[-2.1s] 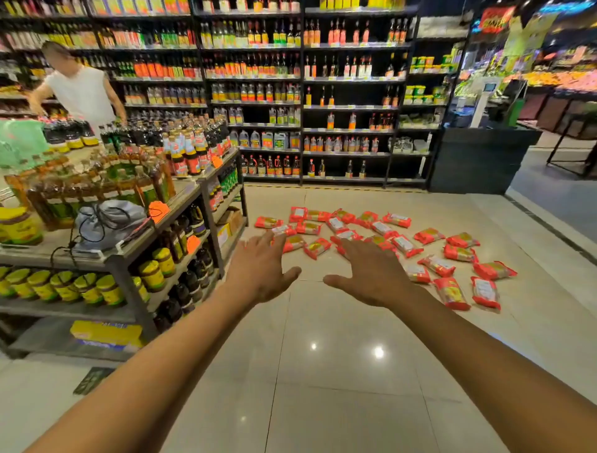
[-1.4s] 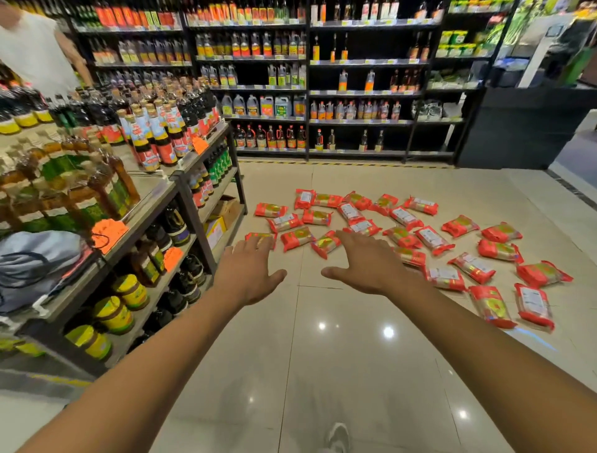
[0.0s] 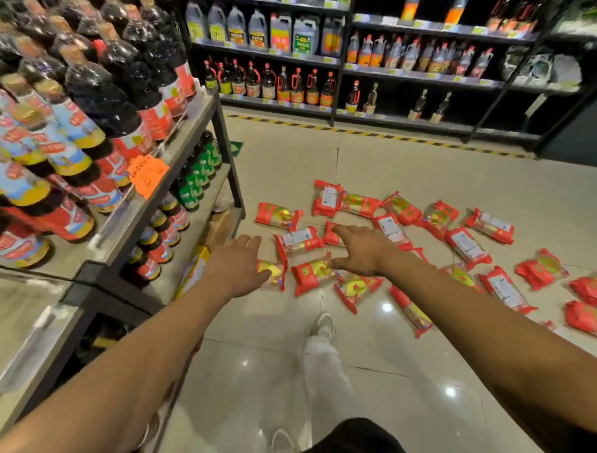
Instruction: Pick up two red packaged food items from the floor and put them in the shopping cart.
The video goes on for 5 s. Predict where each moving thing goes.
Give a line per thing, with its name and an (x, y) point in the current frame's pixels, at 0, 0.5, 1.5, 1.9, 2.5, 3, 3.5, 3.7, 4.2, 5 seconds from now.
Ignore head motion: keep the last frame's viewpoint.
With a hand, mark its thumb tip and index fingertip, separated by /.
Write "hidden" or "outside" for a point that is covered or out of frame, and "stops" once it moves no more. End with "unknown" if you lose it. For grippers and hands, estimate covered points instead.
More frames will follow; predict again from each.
red packet with gold emblem: (270, 273) (270, 273) (266, 274) (278, 223) (251, 17) outside hidden hidden hidden hidden
red packet with gold emblem: (314, 273) (314, 273) (321, 265) (313, 217) outside outside hidden hidden hidden hidden
left hand: (271, 266)/(257, 232) (279, 232)/(273, 216) (267, 270)/(270, 261) (281, 221)/(267, 215) (254, 5)/(208, 4) outside unknown
right hand: (327, 261)/(332, 226) (312, 227)/(311, 214) (305, 265)/(308, 264) (308, 212)/(322, 206) outside outside unknown

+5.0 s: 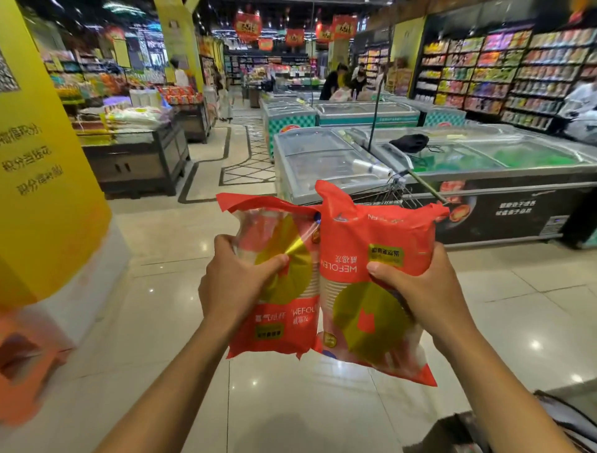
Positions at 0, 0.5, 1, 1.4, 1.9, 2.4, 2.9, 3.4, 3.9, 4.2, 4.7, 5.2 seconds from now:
red packet with gold emblem: (275, 276) (261, 209) (306, 182) (328, 171) (335, 165) (337, 181) (338, 219) (332, 246) (338, 228) (334, 230) (334, 230) hidden
red packet with gold emblem: (373, 285) (320, 213) (355, 185) (369, 172) (369, 162) (372, 180) (366, 217) (356, 246) (357, 226) (356, 191) hidden hidden
left hand: (288, 251)/(244, 237) (273, 194)/(243, 187) (314, 170)/(293, 164) (334, 162)/(314, 158) (339, 156)/(324, 156) (339, 171)/(329, 172) (340, 206)/(332, 209) (334, 234)/(326, 236) (341, 216)/(333, 217) (343, 176)/(337, 170) (289, 139)/(276, 129) (234, 160)/(207, 156)
right hand: (365, 262)/(402, 239) (318, 200)/(350, 190) (352, 175)/(374, 171) (369, 164)/(386, 162) (367, 154)/(382, 153) (370, 171)/(380, 171) (363, 205)/(370, 209) (355, 234)/(363, 235) (357, 214)/(362, 214) (352, 174)/(360, 171) (291, 138)/(291, 130) (234, 158)/(216, 147)

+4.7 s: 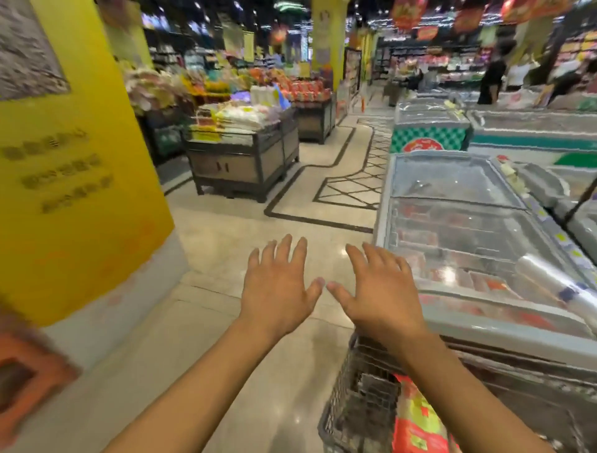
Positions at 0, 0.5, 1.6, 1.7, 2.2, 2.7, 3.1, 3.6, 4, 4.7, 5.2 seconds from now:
left hand: (323, 271)/(302, 230) outside unknown
right hand: (327, 275)/(346, 238) outside unknown

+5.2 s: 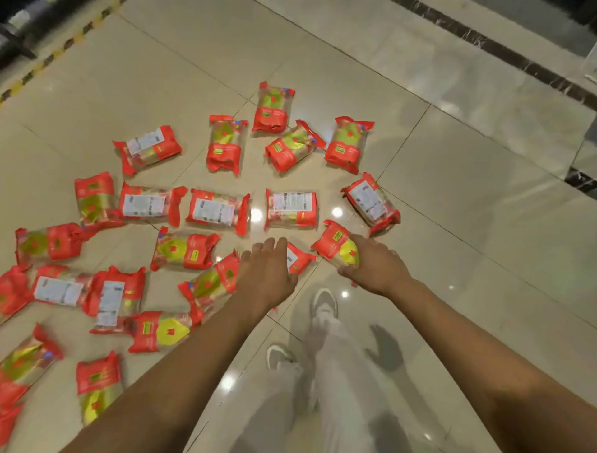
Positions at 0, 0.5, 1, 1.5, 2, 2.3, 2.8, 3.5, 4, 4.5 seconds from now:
red packet with white label: (287, 264) (283, 271) (282, 272) (250, 199) hidden hidden hidden hidden hidden hidden
red packet with gold emblem: (340, 249) (341, 245) (331, 242) (317, 180) hidden hidden hidden hidden hidden hidden
left hand: (297, 269)/(282, 238) (289, 264)/(278, 246) (287, 261)/(274, 254) (254, 191)/(223, 193) unknown
right hand: (336, 271)/(347, 236) (325, 253)/(336, 232) (332, 246)/(343, 238) (299, 169)/(338, 148) unknown

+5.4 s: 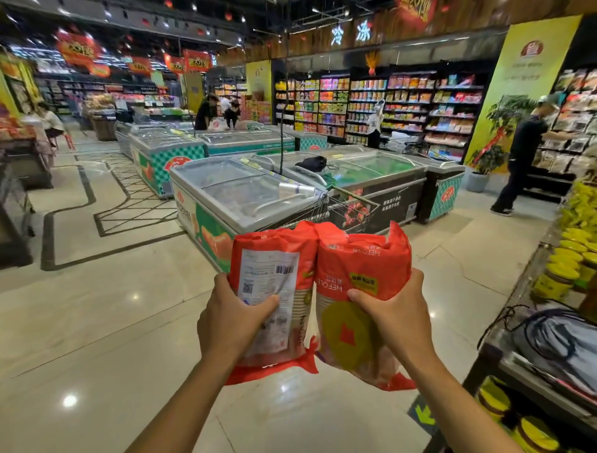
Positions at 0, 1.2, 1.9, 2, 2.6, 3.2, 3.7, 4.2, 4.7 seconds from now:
red packet with white label: (272, 301) (315, 187) (287, 192) (283, 198) (275, 239) (271, 266) (271, 254) (271, 254) hidden
red packet with gold emblem: (361, 304) (350, 190) (318, 185) (314, 189) (307, 231) (310, 250) (304, 210) hidden hidden
left hand: (279, 294)/(239, 280) (314, 191)/(297, 187) (287, 193)/(273, 194) (282, 198)/(269, 200) (275, 236)/(268, 242) (270, 262)/(263, 269) (274, 204)/(264, 203) (232, 177)/(215, 170) (232, 212)/(210, 217)
right hand: (344, 286)/(393, 266) (343, 187)/(362, 183) (315, 181)/(324, 179) (311, 185)/(319, 184) (303, 223)/(311, 225) (306, 241)/(312, 241) (280, 200)/(279, 198) (234, 172)/(222, 164) (228, 214)/(199, 205)

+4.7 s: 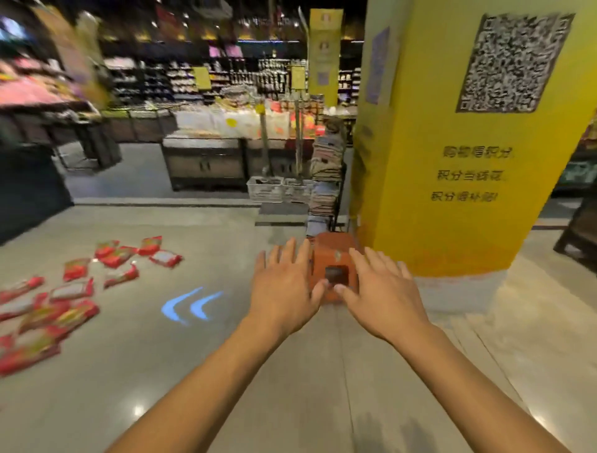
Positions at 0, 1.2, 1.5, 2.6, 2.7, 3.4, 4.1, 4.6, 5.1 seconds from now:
left hand: (326, 277)/(304, 240) outside outside outside outside outside outside outside (30, 335)/(33, 327)
right hand: (334, 279)/(351, 242) outside (2, 267)/(8, 236) outside outside outside outside (7, 269)/(9, 264) (58, 312)/(55, 308)

